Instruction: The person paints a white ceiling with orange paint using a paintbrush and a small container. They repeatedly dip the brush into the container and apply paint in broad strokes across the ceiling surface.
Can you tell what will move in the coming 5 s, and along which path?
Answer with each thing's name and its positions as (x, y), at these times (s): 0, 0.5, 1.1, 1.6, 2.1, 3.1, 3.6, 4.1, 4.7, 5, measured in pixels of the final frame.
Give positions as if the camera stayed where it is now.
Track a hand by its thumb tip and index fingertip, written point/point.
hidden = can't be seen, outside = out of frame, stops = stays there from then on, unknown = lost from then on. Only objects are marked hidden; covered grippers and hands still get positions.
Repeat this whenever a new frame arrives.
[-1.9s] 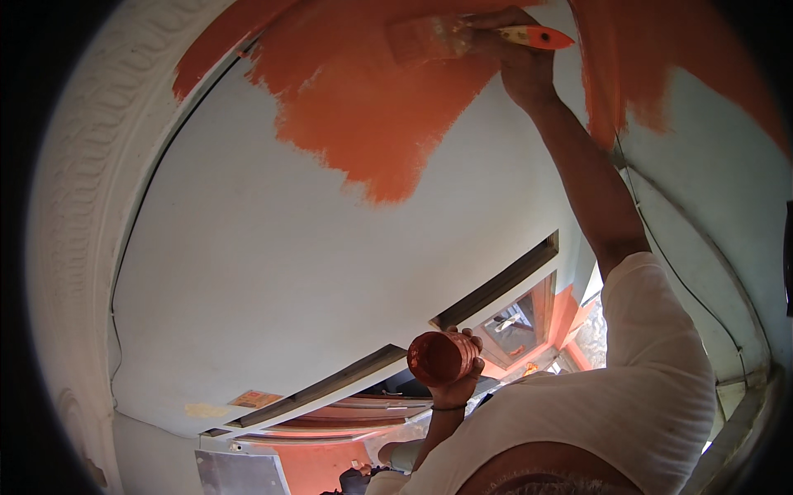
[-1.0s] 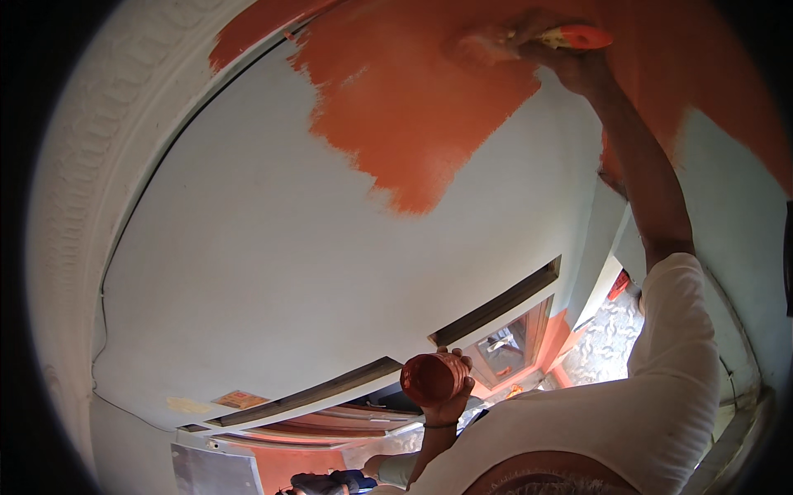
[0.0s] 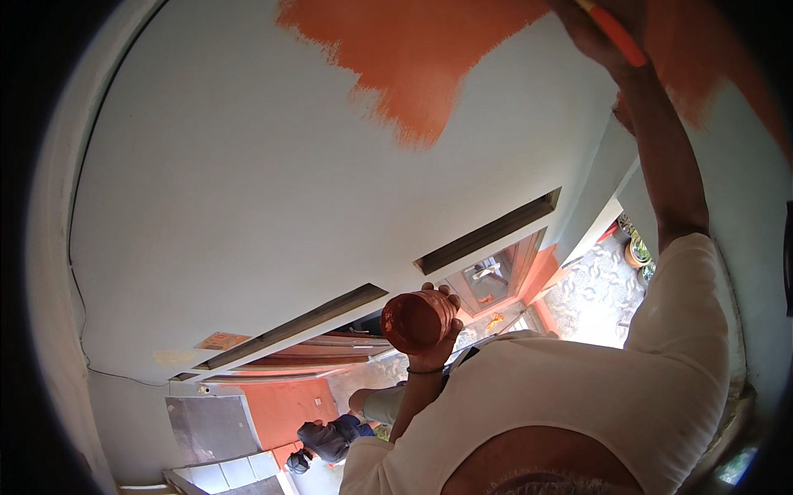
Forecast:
paintbrush with orange-tipped handle: (590, 10) (455, 195) (483, 161) (601, 50) (465, 162) (551, 292) (535, 206) (507, 154) (530, 206) (529, 81)
small plastic paint container: (416, 322) (412, 328) (411, 336) (416, 329) (405, 341) (409, 329) (415, 334) (419, 322) stops
left hand: (403, 309)/(428, 285) (398, 320)/(417, 293) (397, 324)/(417, 297) (402, 315)/(424, 289) (393, 331)/(411, 305) (402, 314)/(426, 291) (407, 320)/(428, 298) (407, 309)/(430, 287) stops
right hand: outside (457, 207)/(470, 207) (487, 167)/(486, 166) (522, 22)/(531, 22) (465, 170)/(464, 169) (567, 295)/(563, 294) (543, 211)/(529, 218) (501, 155)/(505, 169) (537, 205)/(528, 224) (528, 77)/(522, 106)

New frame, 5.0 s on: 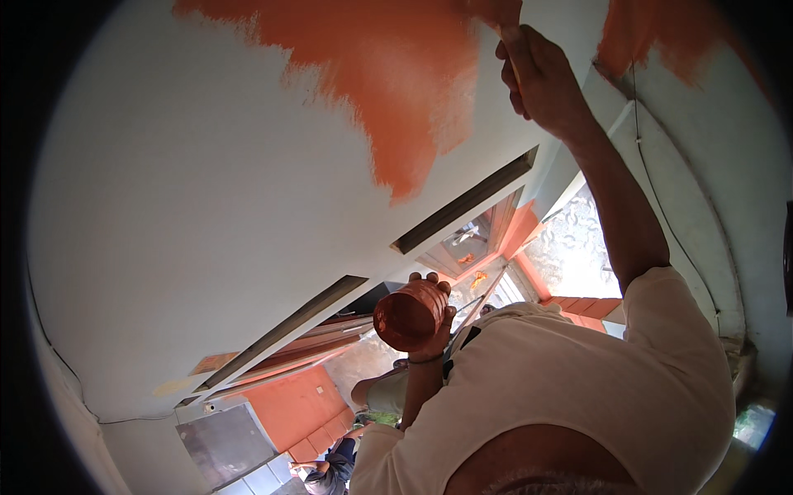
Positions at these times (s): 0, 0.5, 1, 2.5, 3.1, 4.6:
paintbrush with orange-tipped handle: (511, 35) (481, 179) (503, 173) (480, 167) (479, 153) (467, 47)
small plastic paint container: (409, 317) (401, 310) (406, 321) (402, 335) (395, 341) (397, 331)
left hand: (392, 306)/(413, 275) (376, 298)/(404, 266) (390, 310)/(412, 278) (380, 327)/(398, 291) (381, 329)/(397, 296) (388, 311)/(402, 284)
right hand: (511, 30)/(502, 63) (479, 179)/(485, 191) (515, 166)/(495, 177) (479, 158)/(476, 175) (491, 154)/(476, 177) (490, 69)/(463, 96)

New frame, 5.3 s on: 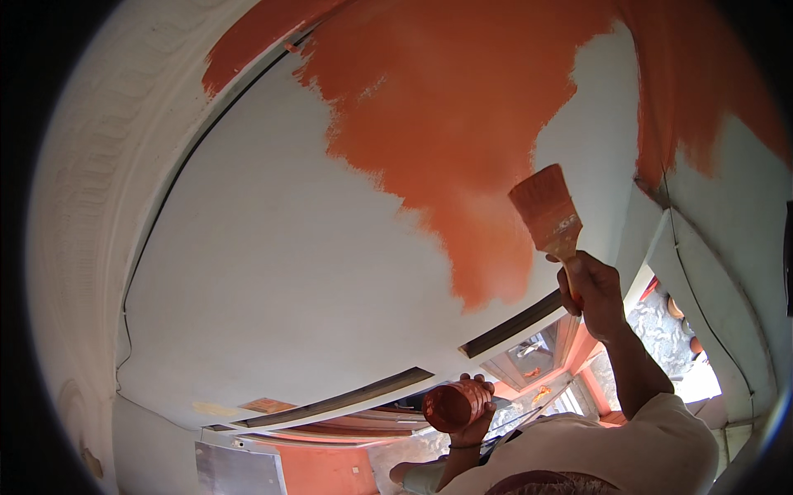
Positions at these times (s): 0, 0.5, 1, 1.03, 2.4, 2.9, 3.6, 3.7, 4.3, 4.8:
paintbrush with orange-tipped handle: (565, 251) (532, 334) (579, 305) (576, 306) (510, 366) (532, 338) (506, 365) (516, 350) (542, 342) (526, 349)
small plastic paint container: (454, 406) (455, 405) (470, 390) (473, 389) (499, 375) (494, 373) (497, 373) (495, 373) (496, 371) (486, 369)
left hand: (442, 397)/(464, 377) (438, 398)/(463, 378) (443, 385)/(471, 367) (444, 385)/(471, 367) (451, 370)/(483, 351) (451, 368)/(476, 349) (451, 370)/(481, 352) (451, 370)/(479, 351) (454, 369)/(481, 348) (447, 365)/(473, 346)
right hand: (569, 263)/(555, 269) (542, 356)/(529, 332) (607, 280)/(591, 289) (604, 282)/(590, 288) (508, 373)/(507, 358) (537, 337)/(549, 313) (507, 371)/(504, 357) (516, 356)/(519, 339) (539, 346)/(550, 326) (517, 359)/(527, 341)

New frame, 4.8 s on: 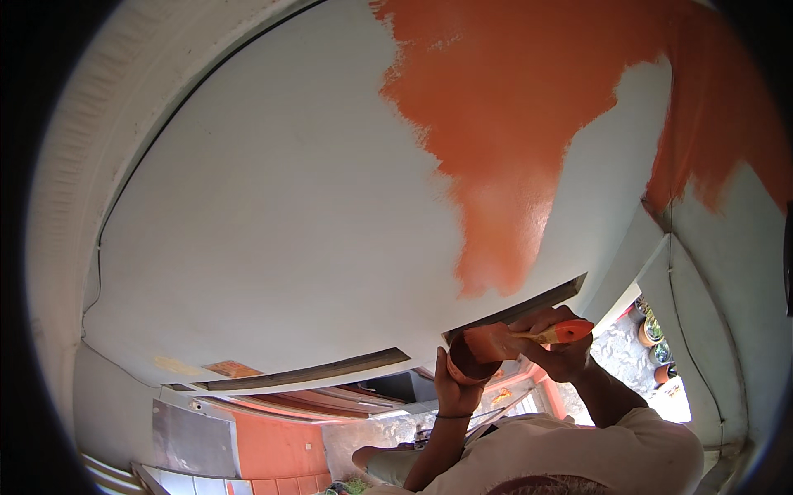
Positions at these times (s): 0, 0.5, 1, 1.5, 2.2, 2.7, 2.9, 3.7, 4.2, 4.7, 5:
paintbrush with orange-tipped handle: (527, 338) (525, 300) (557, 95) (558, 62) (566, 14) (441, 77) (360, 73) (349, 75) (386, 63) (530, 54) (463, 55)
small plastic paint container: (473, 356) (458, 335) (455, 350) (449, 370) (448, 376) (439, 381) (438, 388) (420, 392) stops
left hand: (435, 347)/(462, 331) (426, 330)/(453, 314) (431, 341)/(461, 329) (428, 361)/(457, 348) (425, 364)/(459, 350) (415, 374)/(448, 355) (412, 382)/(444, 360) (397, 389)/(425, 367) (400, 389)/(425, 367) (392, 390)/(419, 368) (394, 386)/(423, 366)
right hand: (516, 347)/(529, 330) (544, 282)/(540, 284) (574, 109)/(580, 87) (563, 62)/(565, 50) (572, 14)/(574, 5) (436, 68)/(455, 59) (339, 70)/(365, 66) (342, 70)/(368, 65) (385, 59)/(406, 56) (528, 50)/(533, 57) (459, 58)/(478, 68)

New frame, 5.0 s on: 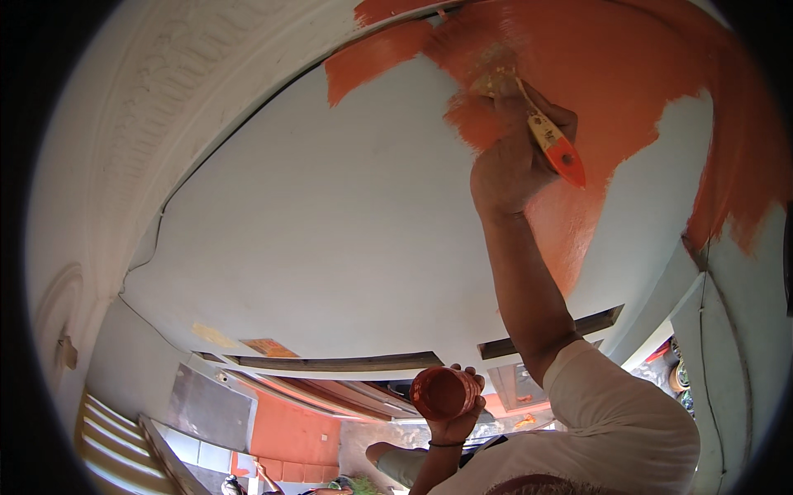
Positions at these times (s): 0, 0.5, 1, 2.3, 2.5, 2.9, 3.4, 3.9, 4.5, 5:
paintbrush with orange-tipped handle: (514, 89) (524, 93) (415, 157) (555, 30) (547, 36) (449, 109) (500, 90) (545, 76) (479, 13) (524, 8)
small plastic paint container: (442, 394) (442, 396) (440, 395) (446, 393) (449, 392) (463, 388) (448, 398) (447, 398) (459, 393) (461, 394)
left hand: (423, 384)/(454, 370) (422, 388)/(453, 370) (415, 389)/(448, 369) (420, 388)/(454, 366) (422, 387)/(456, 364) (439, 379)/(471, 363) (424, 390)/(457, 370) (419, 391)/(453, 370) (432, 381)/(463, 363) (429, 382)/(464, 364)
right hand: (511, 92)/(528, 101) (515, 91)/(528, 94) (413, 158)/(403, 147) (537, 25)/(525, 12) (537, 25)/(520, 12) (453, 111)/(443, 108) (501, 91)/(484, 84) (537, 76)/(532, 70) (457, 17)/(475, 6) (522, 15)/outside

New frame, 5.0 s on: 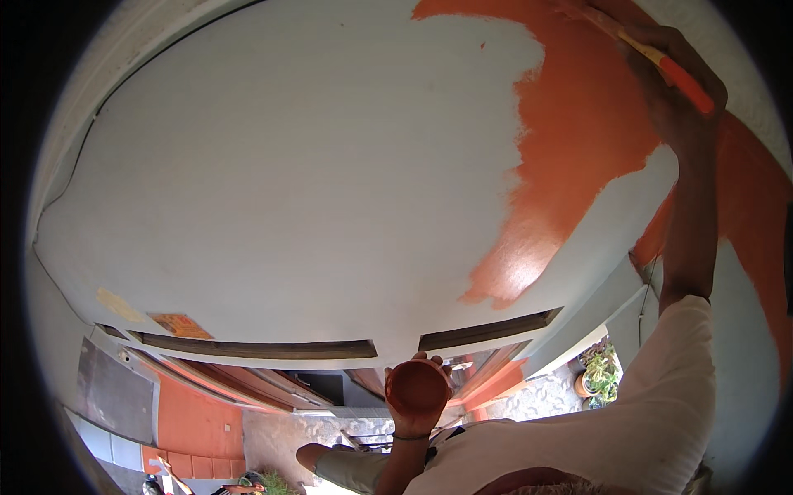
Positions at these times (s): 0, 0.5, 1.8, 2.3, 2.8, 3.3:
paintbrush with orange-tipped handle: (632, 43) (639, 46) (617, 80) (586, 99) (583, 83) (576, 84)
right hand: (624, 45)/(625, 27) (612, 41)/(617, 28) (604, 71)/(610, 62) (577, 99)/(582, 93) (571, 86)/(578, 75) (568, 72)/(581, 69)

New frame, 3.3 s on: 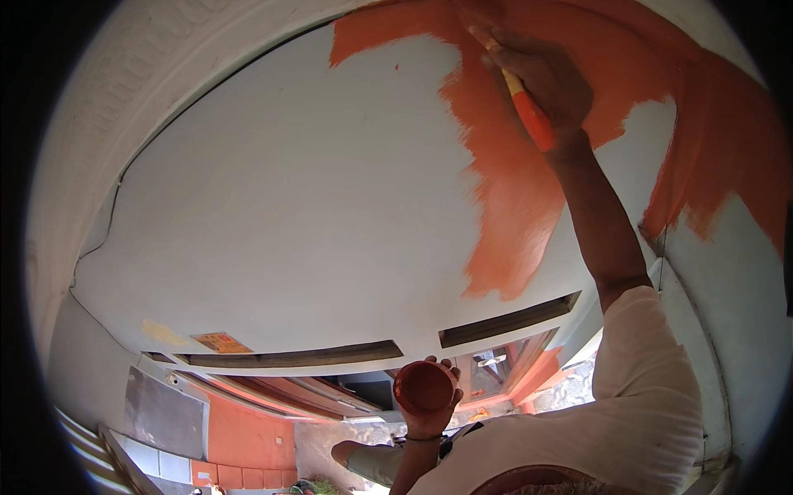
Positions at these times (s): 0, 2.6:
paintbrush with orange-tipped handle: (503, 68) (468, 65)
small plastic paint container: (424, 389) (373, 418)
left hand: (397, 377)/(430, 359) (353, 417)/(369, 389)
right hand: (496, 58)/(498, 52) (460, 31)/(444, 25)

